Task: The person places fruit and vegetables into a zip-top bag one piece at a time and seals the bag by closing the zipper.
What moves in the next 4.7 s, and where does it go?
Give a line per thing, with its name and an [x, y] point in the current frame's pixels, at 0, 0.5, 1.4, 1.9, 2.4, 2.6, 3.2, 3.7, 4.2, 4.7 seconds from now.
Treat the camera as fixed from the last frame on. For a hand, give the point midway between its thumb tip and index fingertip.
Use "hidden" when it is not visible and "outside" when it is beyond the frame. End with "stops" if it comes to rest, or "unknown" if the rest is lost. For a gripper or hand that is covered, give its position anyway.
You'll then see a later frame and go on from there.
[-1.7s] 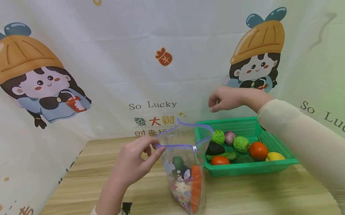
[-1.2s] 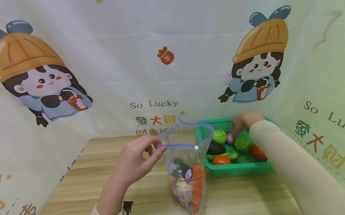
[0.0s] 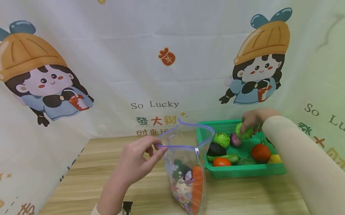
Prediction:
clear zip-top bag with purple zipper: [187, 168] [186, 168] [185, 170] [184, 171] [183, 169] [180, 162] [183, 160] [183, 168] stops
smooth green toy cabbage: [244, 131] [228, 105] [197, 131] [177, 175] stops
left hand: [161, 146] [162, 146] [165, 151] [164, 151] [161, 146] [156, 137] [159, 138] [160, 141] stops
right hand: [231, 128] [216, 104] [190, 126] [186, 139] [198, 137] [195, 128] [193, 130] [190, 128] [191, 128] [199, 125]

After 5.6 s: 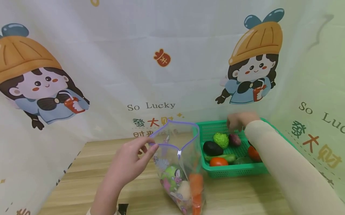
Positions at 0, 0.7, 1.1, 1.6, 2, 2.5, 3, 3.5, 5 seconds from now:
clear zip-top bag with purple zipper: [179, 167] [179, 167] [179, 167] [179, 167] [179, 167] [179, 167] [180, 167] [180, 168] [173, 159]
purple toy onion: [235, 140] [237, 142] [238, 143] [239, 143] [240, 140] [234, 117] [207, 99] [175, 132] [183, 170]
left hand: [155, 144] [155, 143] [155, 144] [155, 143] [155, 144] [155, 144] [157, 145] [157, 143] [149, 136]
right hand: [221, 130] [230, 140] [229, 140] [230, 142] [231, 138] [226, 116] [200, 102] [170, 132] [183, 126]

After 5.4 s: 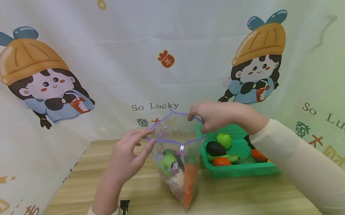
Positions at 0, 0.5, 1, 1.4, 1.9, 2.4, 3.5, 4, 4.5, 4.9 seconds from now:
clear zip-top bag with purple zipper: [176, 159] [180, 167] stops
round red toy tomato: [258, 155] [258, 155] [258, 155] [258, 155] [258, 155] [261, 153] [250, 138] [214, 115] [176, 126] [175, 137]
left hand: [151, 135] [156, 143] stops
right hand: [190, 125] [187, 126] [201, 119] [221, 127] [245, 140] [245, 142] [237, 133] [205, 111] [172, 124] [170, 136]

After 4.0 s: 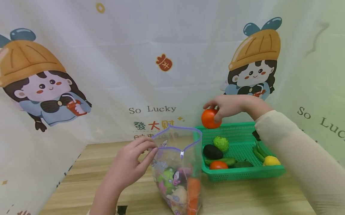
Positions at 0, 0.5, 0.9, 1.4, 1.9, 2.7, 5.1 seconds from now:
round red toy tomato: [211, 118] [170, 129] [168, 139] [172, 163] stops
long green toy pepper: [261, 151] hidden hidden hidden hidden hidden [257, 140]
right hand: [202, 115] [169, 127] [167, 139] [167, 135] [186, 127] [187, 119] [238, 131]

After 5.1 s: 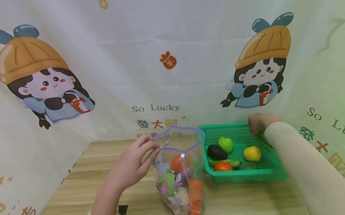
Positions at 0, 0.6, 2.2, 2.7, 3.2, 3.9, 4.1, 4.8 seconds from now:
clear zip-top bag with purple zipper: [180, 170] [180, 171] [182, 173] [183, 179] [179, 188] [179, 175] [174, 180] [175, 174]
long green toy pepper: [264, 142] [218, 122] [183, 174] [183, 174] [183, 174] hidden hidden hidden
right hand: [243, 131] [217, 109] [189, 149] [186, 164] [194, 198] [197, 148] [190, 151] [191, 151]

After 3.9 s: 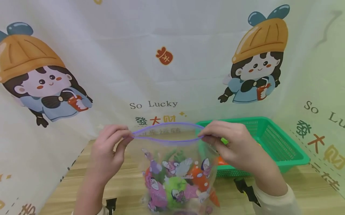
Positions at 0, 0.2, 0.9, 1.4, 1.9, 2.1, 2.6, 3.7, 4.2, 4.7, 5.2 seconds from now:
clear zip-top bag with purple zipper: [176, 170] [171, 175] [172, 169] stops
crinkly light green toy lettuce: [224, 140] [224, 140] [224, 140] [224, 140] [224, 140] [224, 140] [221, 140] [223, 126] [208, 101] [182, 111] [161, 137]
left hand: [134, 136] [133, 135] [137, 145] stops
right hand: [192, 143] [186, 146] [188, 146] [195, 141] [207, 110] [214, 117] [215, 134] [214, 120] [202, 99] [178, 108] [157, 132]

